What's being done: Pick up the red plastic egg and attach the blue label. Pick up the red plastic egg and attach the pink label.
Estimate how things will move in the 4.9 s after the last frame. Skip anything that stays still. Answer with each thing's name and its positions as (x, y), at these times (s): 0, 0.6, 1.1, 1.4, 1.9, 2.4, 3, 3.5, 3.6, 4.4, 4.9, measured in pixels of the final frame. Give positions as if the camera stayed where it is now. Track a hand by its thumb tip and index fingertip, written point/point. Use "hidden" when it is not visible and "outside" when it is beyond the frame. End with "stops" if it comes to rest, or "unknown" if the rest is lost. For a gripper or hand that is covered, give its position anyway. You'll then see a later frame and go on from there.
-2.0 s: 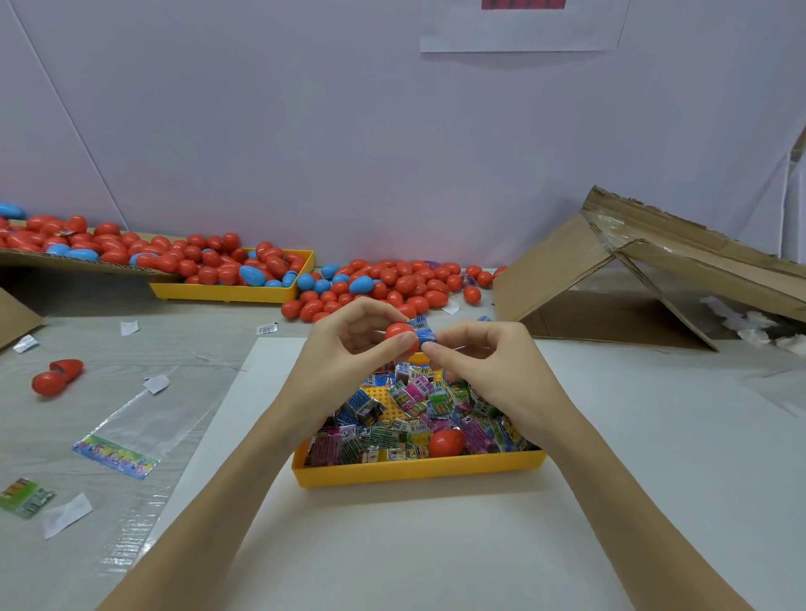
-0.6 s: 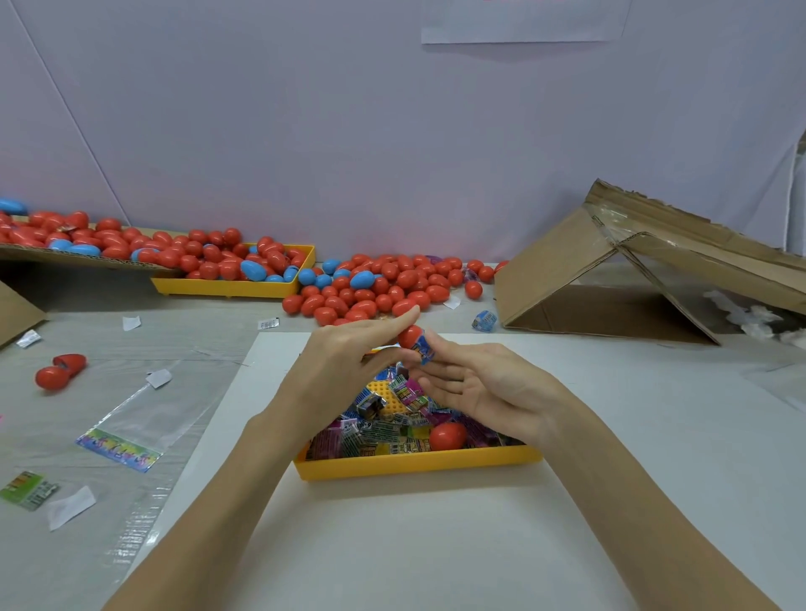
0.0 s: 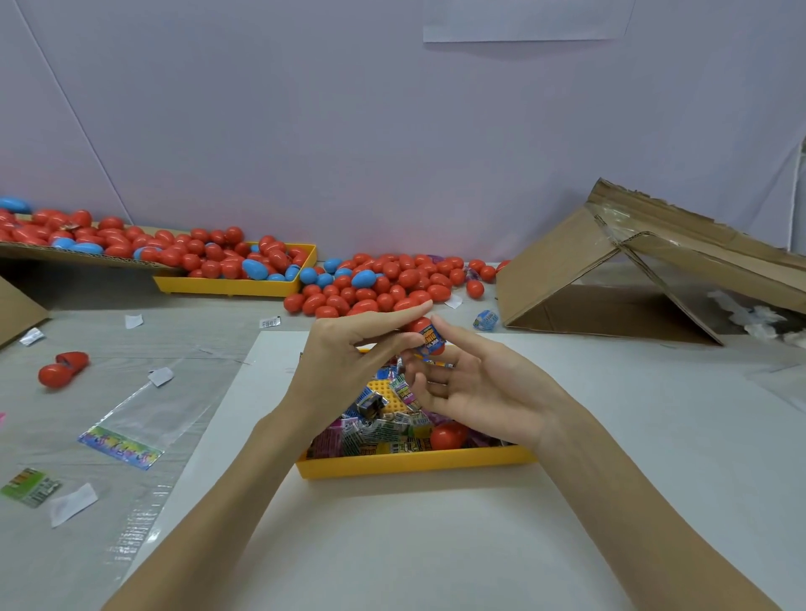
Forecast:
red plastic egg: (422, 331) (435, 336) (488, 267) (634, 199) outside hidden hidden hidden hidden hidden hidden
blue label sleeve: (432, 339) (436, 332) (477, 266) (627, 200) outside hidden hidden hidden hidden hidden hidden
red plastic egg: (405, 305) (405, 305) (405, 305) (405, 305) (405, 305) (396, 302) (439, 340) (431, 338) (433, 336) (373, 300) (390, 324)
bunch of flat colorful labels: hidden (399, 336) (396, 338) (397, 335) (393, 334) (393, 335) (311, 360) (314, 361) (312, 360) (392, 334) (352, 346)
left hand: (411, 335)/(415, 295) (411, 349)/(421, 309) (390, 347)/(401, 325) (399, 357)/(409, 343) (401, 354)/(409, 341) (393, 353)/(399, 345) (449, 371)/(440, 313) (432, 357)/(428, 313) (434, 354)/(432, 312) (379, 299)/(380, 282) (397, 325)/(400, 316)
right hand: (427, 319)/(399, 347) (420, 340)/(434, 319) (475, 285)/(481, 254) (633, 209)/(634, 184) (455, 306)/(439, 289) (398, 306)/(399, 290) (449, 322)/(424, 325) (434, 343)/(422, 340) (432, 343)/(423, 333) (410, 372)/(434, 371) (433, 354)/(440, 356)

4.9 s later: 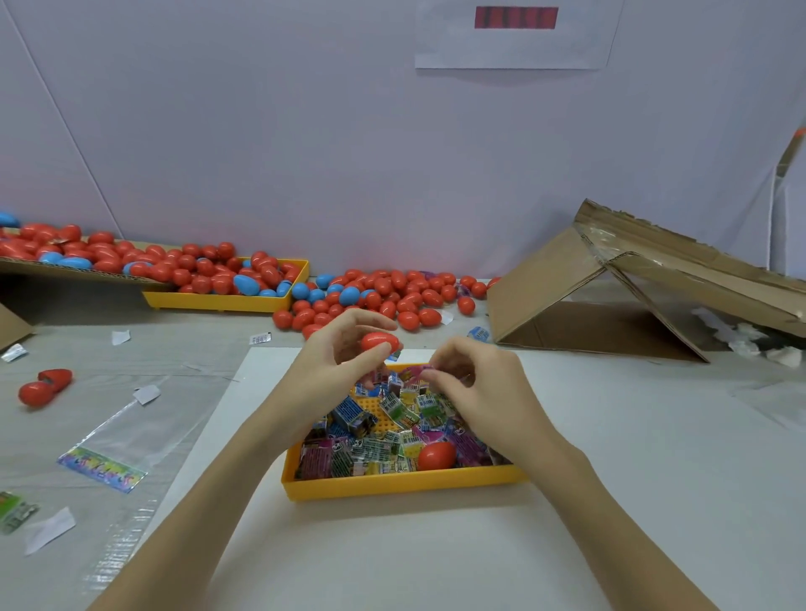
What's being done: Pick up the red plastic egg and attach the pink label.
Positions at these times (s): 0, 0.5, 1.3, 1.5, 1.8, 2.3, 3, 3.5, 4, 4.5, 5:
red plastic egg: (380, 344) (371, 368) (406, 358) (407, 363) (407, 362) (409, 364) (405, 361) (407, 357) (407, 363) (408, 368) (401, 358)
pink label sleeve: (416, 374) (419, 360) (433, 363) (431, 366) (432, 367) (431, 370) (433, 367) (430, 360) (431, 364) (430, 370) (425, 361)
bunch of flat colorful labels: (343, 364) (298, 378) stops
left hand: (388, 343)/(391, 334) (421, 371)/(418, 370) (414, 368)/(411, 330) (412, 371)/(424, 343) (409, 366)/(424, 335) (411, 367)/(428, 336) (412, 368)/(421, 343) (408, 353)/(425, 333) (409, 356)/(429, 338) (414, 365)/(427, 352) (410, 364)/(416, 345)
right hand: (423, 372)/(431, 374) (424, 357)/(421, 349) (439, 344)/(431, 357) (437, 347)/(432, 359) (438, 349)/(435, 360) (436, 351)/(432, 368) (435, 353)/(428, 356) (438, 351)/(424, 371) (437, 352)/(426, 374) (432, 358)/(425, 377) (437, 346)/(431, 352)

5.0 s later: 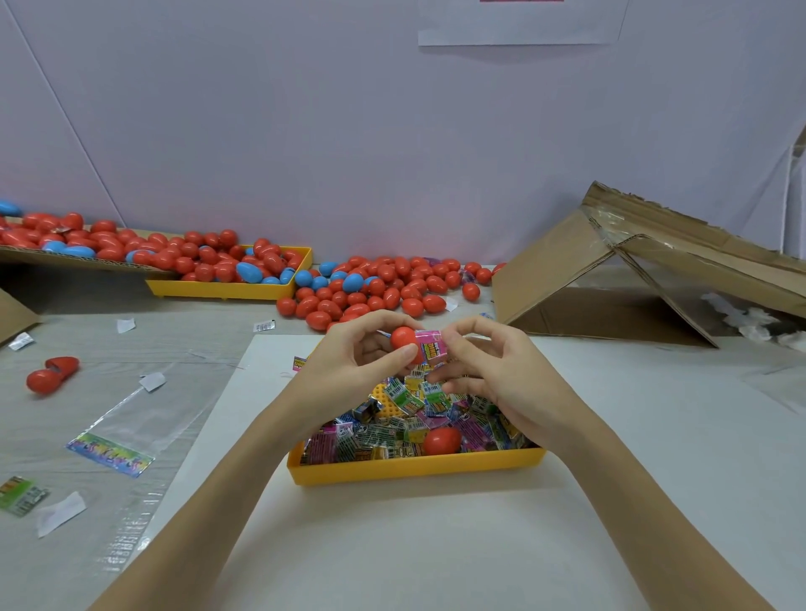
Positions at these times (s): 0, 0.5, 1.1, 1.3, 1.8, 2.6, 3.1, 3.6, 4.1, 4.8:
pink label sleeve: (429, 346) (425, 346) (423, 345) (425, 341) (428, 338) (427, 331) (427, 331) (433, 330) stops
left hand: (414, 349)/(421, 331) (410, 351)/(415, 328) (413, 349)/(416, 323) (415, 349)/(419, 322) (415, 346)/(416, 317) (413, 333)/(418, 306) (416, 341)/(413, 303) (413, 335)/(418, 306) (411, 331)/(424, 303) (413, 325)/(428, 310)
right hand: (442, 331)/(435, 337) (435, 333)/(431, 343) (432, 343)/(430, 348) (431, 341)/(431, 345) (432, 342)/(428, 345) (430, 346)/(423, 347) (432, 346)/(426, 349) (439, 340)/(434, 350) (442, 335)/(436, 350) (442, 328)/(430, 343)

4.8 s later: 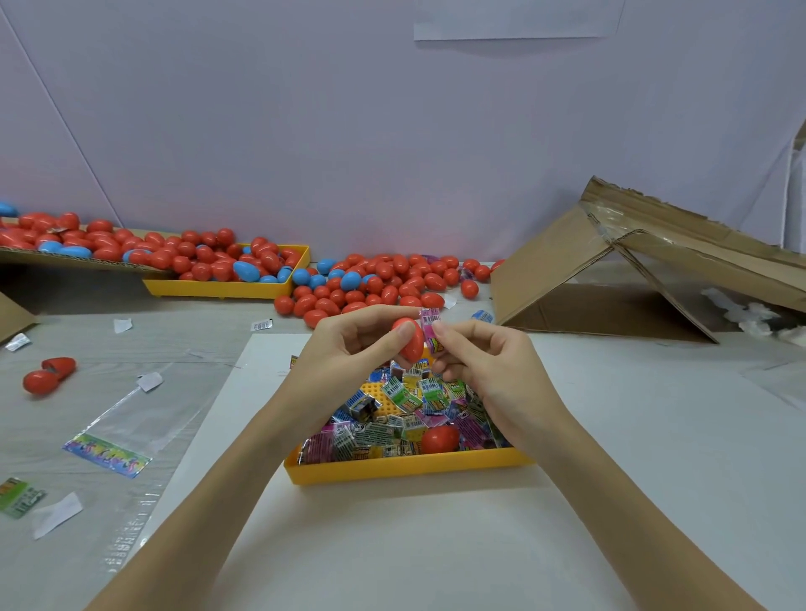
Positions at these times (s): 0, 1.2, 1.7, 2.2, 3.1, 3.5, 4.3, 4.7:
red plastic egg: (409, 339) (408, 340) (405, 337) (403, 334) (403, 335) (381, 361) (385, 348) (416, 349)
pink label sleeve: (431, 329) (429, 332) (428, 331) (427, 331) (428, 331) (430, 331) (435, 345) (442, 341)
left hand: (409, 323)/(424, 308) (411, 326)/(422, 313) (411, 324)/(423, 307) (409, 324)/(417, 308) (408, 326)/(420, 308) (411, 310)/(420, 331) (398, 336)/(420, 321) (423, 345)/(416, 302)

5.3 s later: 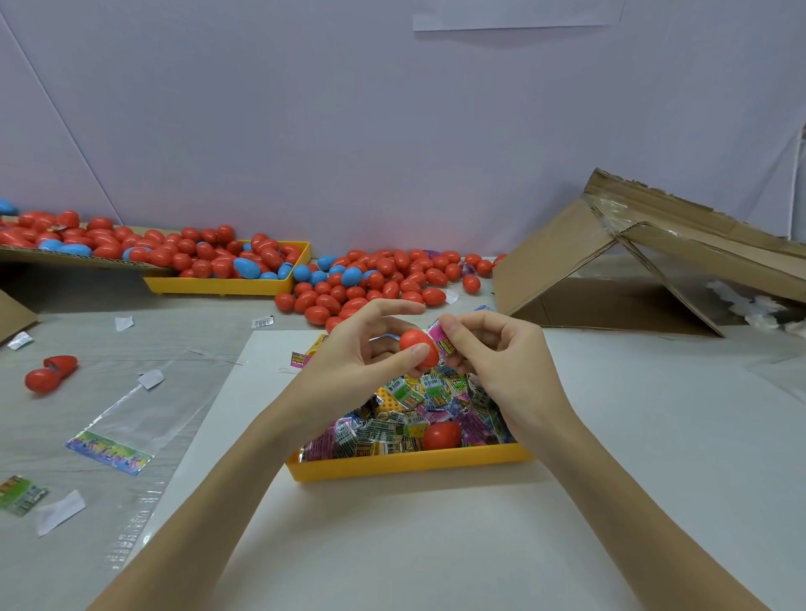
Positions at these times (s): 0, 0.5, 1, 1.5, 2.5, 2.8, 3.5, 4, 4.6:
red plastic egg: (419, 349) (417, 346) (410, 337) (410, 335) (407, 327) stops
pink label sleeve: (442, 339) (438, 340) (431, 331) (436, 332) (435, 329) (436, 331) (427, 337) (424, 333) (430, 327)
left hand: (427, 347)/(426, 307) (422, 342)/(428, 324) (420, 341)/(423, 322) (424, 343)/(427, 317) (407, 320)/(424, 296) (411, 324)/(426, 304) (411, 326)/(422, 307) (410, 328)/(419, 305) (420, 335)/(418, 309)
right hand: (447, 319)/(439, 327) (442, 324)/(436, 329) (429, 345)/(432, 334) (437, 338)/(437, 334) (434, 331)/(431, 337) (429, 337)/(429, 340) (439, 327)/(423, 346) (438, 323)/(430, 333) (431, 329)/(429, 324)

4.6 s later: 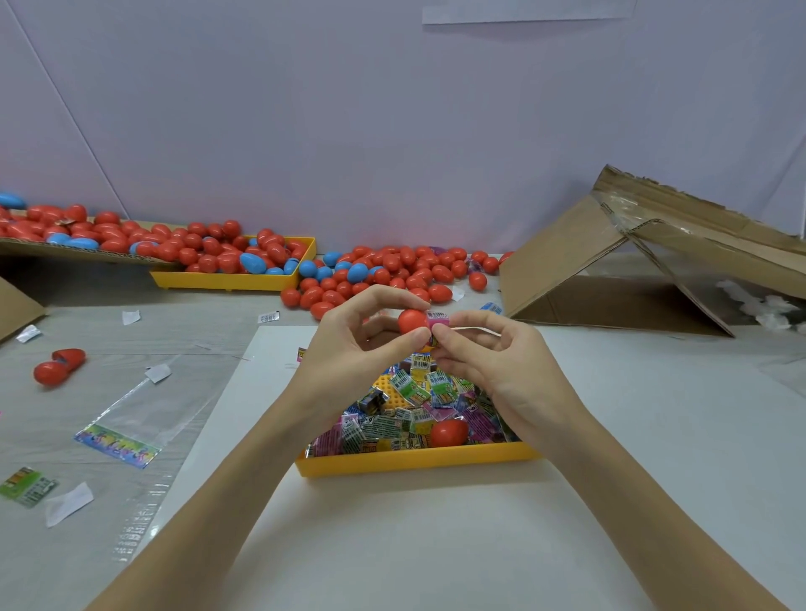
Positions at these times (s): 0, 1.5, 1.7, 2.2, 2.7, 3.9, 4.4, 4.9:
red plastic egg: (413, 324) (427, 322) (425, 322) (433, 321) (431, 328) (439, 324) (437, 330) (444, 330)
bunch of flat colorful labels: (302, 354) (306, 355) (303, 355) (307, 355) (378, 340) (304, 353) stops
left hand: (428, 331)/(426, 306) (431, 345)/(428, 288) (417, 340)/(419, 292) (432, 345)/(431, 292) (416, 341)/(418, 294) (416, 316)/(422, 295) (421, 321)/(423, 301) (427, 325)/(423, 322)
right hand: (440, 326)/(437, 321) (439, 320)/(417, 330) (435, 318)/(413, 332) (438, 313)/(418, 323) (436, 318)/(413, 321) (425, 336)/(437, 303) (420, 342)/(429, 306) (430, 343)/(435, 307)

